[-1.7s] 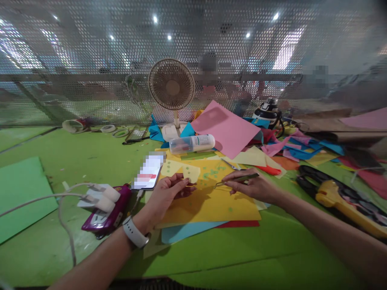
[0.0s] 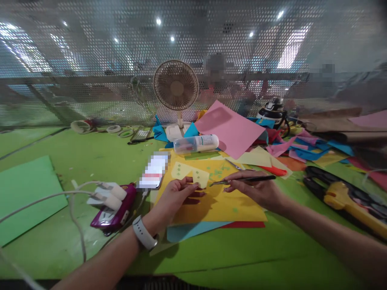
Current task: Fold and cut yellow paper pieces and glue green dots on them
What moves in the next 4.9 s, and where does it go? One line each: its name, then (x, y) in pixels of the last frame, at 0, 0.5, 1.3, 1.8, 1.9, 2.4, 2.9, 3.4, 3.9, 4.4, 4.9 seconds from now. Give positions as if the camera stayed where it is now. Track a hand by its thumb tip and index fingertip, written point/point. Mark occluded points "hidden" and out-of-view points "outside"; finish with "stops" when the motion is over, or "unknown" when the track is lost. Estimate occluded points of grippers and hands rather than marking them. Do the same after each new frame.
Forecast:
metal tweezers: (242, 180) (238, 189) (239, 178) (238, 177) (238, 177) (240, 176) (239, 176) (239, 178) stops
left hand: (201, 185)/(197, 184) (205, 191)/(202, 193) (205, 192)/(206, 195) (205, 193)/(205, 195) (205, 193)/(204, 192) (206, 194)/(202, 193) (207, 195)/(202, 194) (206, 195)/(205, 195) (205, 193)/(204, 196) (206, 197)/(206, 195) (206, 198)/(205, 196)
right hand: (231, 184)/(225, 181) (226, 193)/(218, 189) (230, 180)/(225, 179) (230, 180)/(226, 178) (231, 179)/(226, 178) (232, 177)/(228, 175) (233, 178)/(227, 175) (231, 180)/(227, 178) stops

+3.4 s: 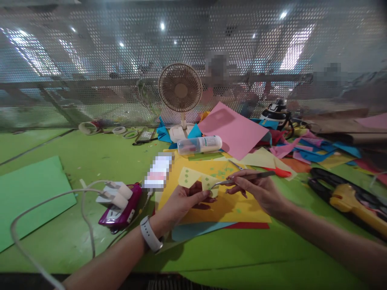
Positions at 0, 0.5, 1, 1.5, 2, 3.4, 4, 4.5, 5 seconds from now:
pale yellow paper piece with green dots: (199, 179) (199, 178) (199, 180) (199, 179) (200, 180) (223, 186) (238, 154) (253, 112) (246, 111)
metal tweezers: (244, 178) (244, 179) (244, 179) (243, 180) (254, 167) (256, 167) (274, 150) (281, 112) (263, 128)
left hand: (211, 194)/(210, 195) (210, 193)/(209, 196) (210, 197)/(211, 195) (211, 198)/(209, 196) (211, 199)/(210, 195) (205, 188)/(205, 185) (203, 182)/(202, 174) (202, 182)/(204, 183) (203, 183)/(204, 185)
right hand: (236, 180)/(232, 179) (236, 181)/(231, 179) (236, 181)/(231, 179) (235, 181)/(231, 179) (248, 166)/(238, 160) (246, 177)/(240, 160) (257, 149)/(255, 139) (269, 112)/(272, 106) (255, 129)/(255, 124)

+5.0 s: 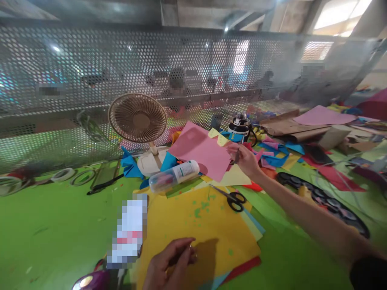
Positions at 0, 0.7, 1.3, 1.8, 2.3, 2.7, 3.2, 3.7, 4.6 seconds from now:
pale yellow paper piece with green dots: (218, 136) (222, 129) (229, 133) stops
metal tweezers: (237, 154) (238, 127) (249, 204) (253, 207) (253, 212) stops
large pink paper sheets: (201, 150) (201, 150) (201, 150) (201, 150) (201, 150) (204, 148) (204, 147) (212, 145) (235, 144)
large deep yellow paper sheet: (195, 234) (195, 234) (195, 234) (195, 234) (195, 234) (195, 234) (195, 234) (198, 231) (196, 217)
left hand: (192, 247)/(194, 242) (188, 244)/(192, 239) (181, 239)/(182, 229) (174, 234)/(175, 225) (175, 234)/(175, 226) (173, 234)/(175, 225) outside/(205, 237) outside/(220, 255) (201, 255)/(211, 235)
right hand: (230, 154)/(229, 148) (228, 127)/(226, 128) (261, 199)/(246, 196) (264, 195)/(244, 193) (234, 166)/(235, 170) (224, 156)/(230, 163) (225, 155)/(226, 158) (232, 146)/(230, 145) (267, 157)/(265, 151)

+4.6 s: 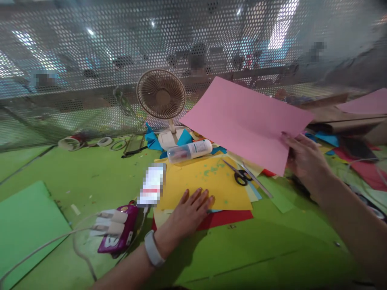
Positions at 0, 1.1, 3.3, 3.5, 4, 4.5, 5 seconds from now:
large pink paper sheets: (248, 122) (242, 243) (220, 217) (217, 209) (211, 211) (205, 205) (205, 206)
large deep yellow paper sheet: (203, 184) (194, 166) stops
left hand: (204, 212)/(214, 200) (169, 246)/(162, 223) unknown
right hand: (281, 137)/(280, 131) (267, 201)/(259, 201) (246, 192)/(248, 196) (245, 182)/(253, 189) (243, 183)/(249, 188) (247, 241)/(234, 231) (238, 229)/(244, 229)

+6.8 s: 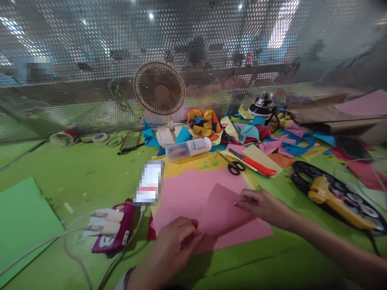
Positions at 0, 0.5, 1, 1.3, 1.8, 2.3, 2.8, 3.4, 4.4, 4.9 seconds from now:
left hand: (202, 237)/(198, 245) (199, 219)/(192, 232) (197, 214)/(191, 224) (197, 213)/(191, 224) (198, 211)/(192, 221) (206, 259)/(197, 198) unknown
right hand: (237, 203)/(251, 210) (238, 195)/(249, 201) (235, 192)/(243, 196) (237, 194)/(242, 197) (236, 191)/(234, 184) (244, 183)/(241, 178) (243, 185)/(240, 182) (242, 187)/(245, 192) (250, 184)/(249, 184) (278, 211)/(266, 195)

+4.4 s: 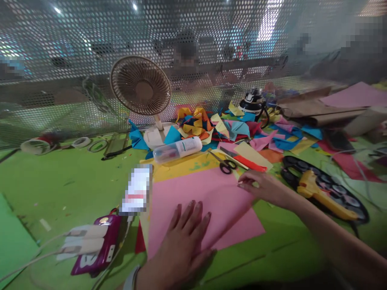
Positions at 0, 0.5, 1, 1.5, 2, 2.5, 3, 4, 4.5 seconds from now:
large pink paper sheets: (203, 208) (201, 203) (199, 201) (199, 197) (199, 197) (198, 198) (198, 200) (196, 207) (194, 207)
left hand: (208, 250)/(211, 216) (198, 239)/(203, 212) (199, 239)/(204, 212) unknown
right hand: (241, 185)/(240, 185) (269, 214)/(256, 196) (243, 211)/(237, 199) (238, 220)/(231, 204) (233, 220)/(229, 207) (234, 220)/(232, 208) (240, 214)/(245, 215) (230, 204)/(234, 207) (223, 256)/(216, 223)

